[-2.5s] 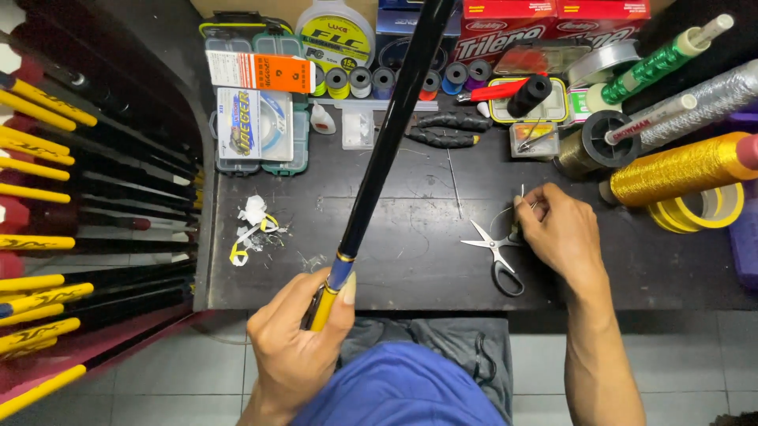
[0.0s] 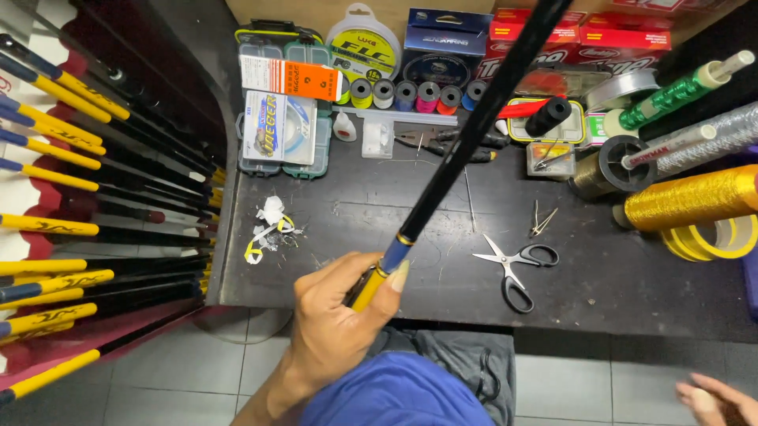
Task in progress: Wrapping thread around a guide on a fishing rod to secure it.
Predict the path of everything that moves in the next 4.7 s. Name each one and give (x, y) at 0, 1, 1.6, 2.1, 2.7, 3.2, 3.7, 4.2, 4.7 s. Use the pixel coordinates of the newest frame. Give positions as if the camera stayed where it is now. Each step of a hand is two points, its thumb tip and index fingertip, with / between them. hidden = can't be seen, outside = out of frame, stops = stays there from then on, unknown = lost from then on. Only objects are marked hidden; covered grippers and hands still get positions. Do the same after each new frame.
black, blue and yellow fishing rod: (431, 199) (521, 188) (496, 169) (502, 177) (525, 191) (531, 196) (509, 184) (516, 192) (531, 203)
left hand: (402, 277)/(395, 266) (476, 289)/(431, 259) (464, 276)/(456, 255) (461, 282)/(450, 258) (467, 288)/(436, 268) (472, 296)/(445, 256) (463, 282)/(445, 303) (461, 294)/(457, 274) (471, 297)/(439, 276)
right hand: (676, 387)/(668, 364) (545, 289)/(540, 297) (564, 278)/(558, 284) (574, 280)/(569, 287) (576, 289)/(572, 296) (579, 292)/(574, 297) (584, 292)/(580, 296) (577, 293)/(572, 295) (571, 293)/(567, 298)

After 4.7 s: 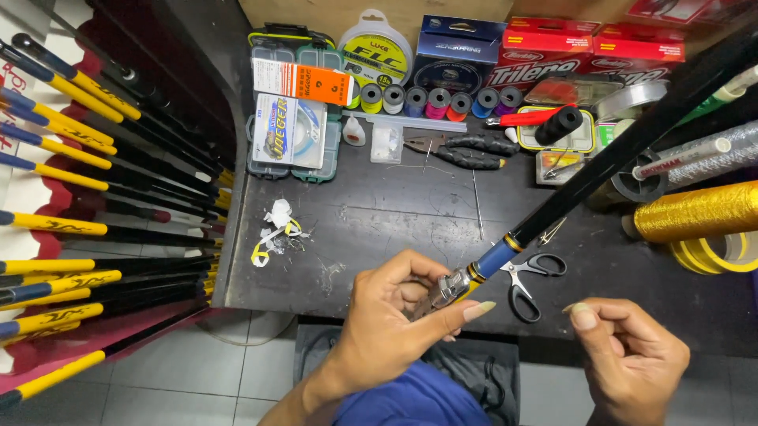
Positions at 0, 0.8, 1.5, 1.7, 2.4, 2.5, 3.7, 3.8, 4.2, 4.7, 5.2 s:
black, blue and yellow fishing rod: (542, 217) (533, 212) (537, 216) (542, 220) (548, 227) (535, 218) (529, 201) (530, 203) (539, 218) (532, 213) (531, 215)
left hand: (480, 309)/(448, 288) (460, 292)/(476, 294) (476, 312)/(467, 289) (477, 311)/(448, 289) (468, 303)/(468, 304) (459, 293)/(471, 310) (477, 297)/(446, 273) (479, 301)/(446, 277) (470, 308)/(461, 288) (474, 300)/(435, 271) (473, 306)/(434, 278)

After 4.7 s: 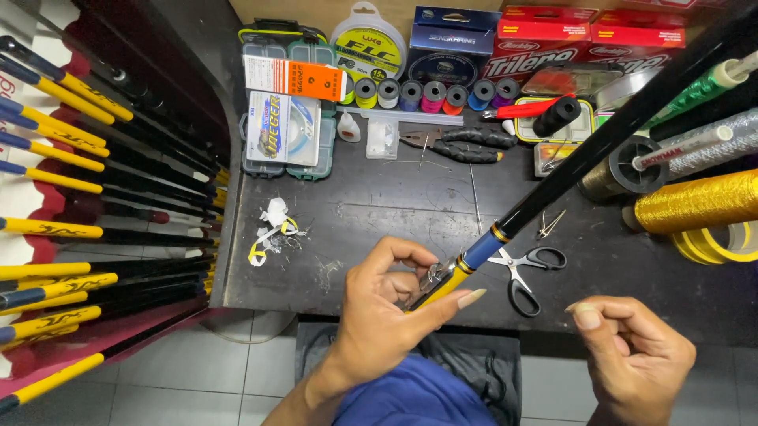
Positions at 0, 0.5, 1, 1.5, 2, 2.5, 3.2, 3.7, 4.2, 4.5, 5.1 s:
black, blue and yellow fishing rod: (528, 207) (527, 210) (530, 218) (544, 221) (554, 230) (555, 230) (539, 223) (536, 220) (533, 219) (543, 227) (530, 212)
left hand: (471, 297)/(430, 268) (470, 302)/(430, 275) (476, 313)/(476, 290) (474, 313)/(477, 303) (477, 316)/(471, 309) (490, 324)/(474, 292) (481, 313)/(473, 292) (487, 320)/(455, 295) (486, 319)/(449, 296) (485, 325)/(472, 306) (475, 304)/(451, 280)
right hand: (582, 307)/(577, 312) (581, 304)/(577, 310) (568, 305)/(562, 310) (564, 305)/(559, 310) (559, 306)/(554, 311) (557, 308)/(553, 312) (566, 305)/(561, 310) (564, 305)/(559, 310) (564, 306)/(559, 311) (562, 306)/(557, 312) (581, 306)/(575, 312)

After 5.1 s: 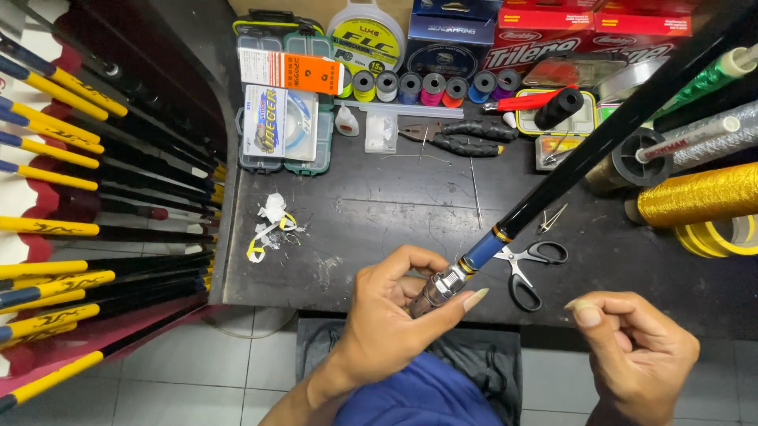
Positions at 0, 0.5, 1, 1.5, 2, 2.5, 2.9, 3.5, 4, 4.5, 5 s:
black, blue and yellow fishing rod: (531, 207) (543, 219) (547, 232) (545, 227) (547, 227) (553, 228) (526, 210) (527, 206) (518, 207) (514, 199) (526, 210)
left hand: (474, 301)/(450, 277) (478, 314)/(469, 290) (481, 318)/(460, 295) (489, 321)/(471, 303) (492, 339)/(468, 299) (472, 316)/(478, 311) (477, 304)/(441, 278) (478, 296)/(458, 266) (461, 297)/(478, 298) (478, 300)/(443, 276) (480, 314)/(465, 290)
right hand: (582, 302)/(576, 308) (574, 302)/(570, 309) (565, 301)/(561, 306) (556, 304)/(554, 309) (554, 305)/(550, 309) (552, 305)/(548, 309) (562, 302)/(557, 306) (568, 307)/(563, 313) (569, 299)/(564, 304) stops

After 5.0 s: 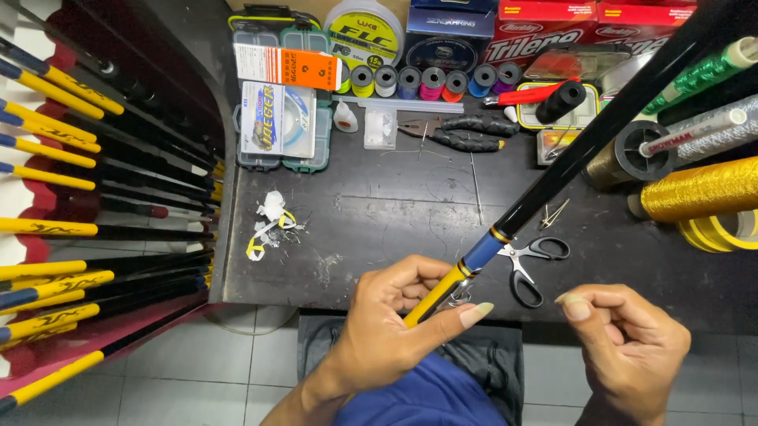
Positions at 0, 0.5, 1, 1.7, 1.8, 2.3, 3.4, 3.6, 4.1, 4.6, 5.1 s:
black, blue and yellow fishing rod: (527, 207) (535, 211) (541, 216) (539, 219) (536, 218) (539, 217) (548, 220) (549, 224) (547, 221) (551, 229) (545, 236)
left hand: (480, 313)/(465, 288) (481, 318)/(474, 280) (478, 311)/(474, 289) (478, 317)/(471, 281) (473, 314)/(476, 276) (484, 311)/(468, 280) (477, 313)/(488, 296) (494, 336)/(475, 293) (490, 328)/(469, 292) (484, 325)/(483, 301) (497, 328)/(503, 299)
right hand: (572, 296)/(567, 303) (565, 297)/(560, 304) (562, 301)/(557, 303) (575, 299)/(570, 304) (576, 303)/(574, 305) (565, 312)/(569, 309) (554, 311)/(567, 303) (553, 311)/(566, 302) (562, 312)/(575, 307) (551, 310)/(564, 305) (537, 311)/(546, 304)

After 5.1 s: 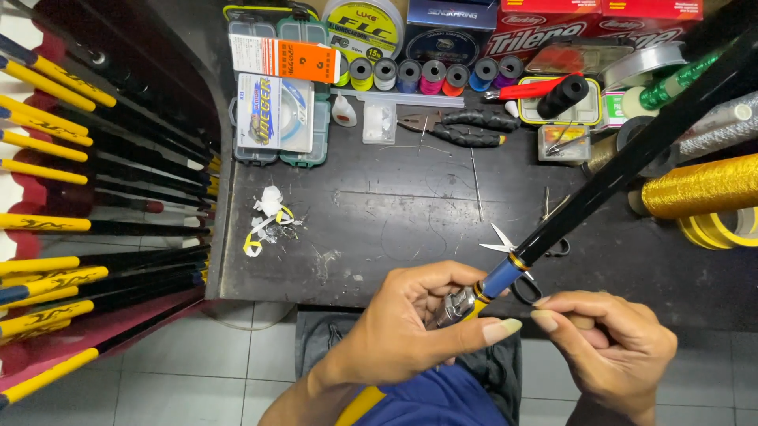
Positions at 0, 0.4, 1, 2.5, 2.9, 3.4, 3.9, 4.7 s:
black, blue and yellow fishing rod: (548, 233) (539, 232) (502, 231) (380, 206) (381, 201) (383, 197) (396, 197) (421, 206)
short thin metal needle: (424, 128) (424, 128) (424, 128) hidden hidden hidden hidden (414, 316)
left hand: (499, 326)/(504, 297) (507, 314)/(496, 306) (477, 304)/(466, 315) (384, 293)/(380, 303) (386, 286)/(383, 296) (388, 286)/(385, 294) (398, 282)/(391, 291) (414, 292)/(404, 300)
right hand: (537, 308)/(547, 302) (529, 308)/(537, 300) (500, 311)/(507, 309) (422, 140)/(430, 146) (418, 150)/(427, 160) (404, 143)/(424, 157) (408, 145)/(413, 149) (437, 314)/(451, 312)

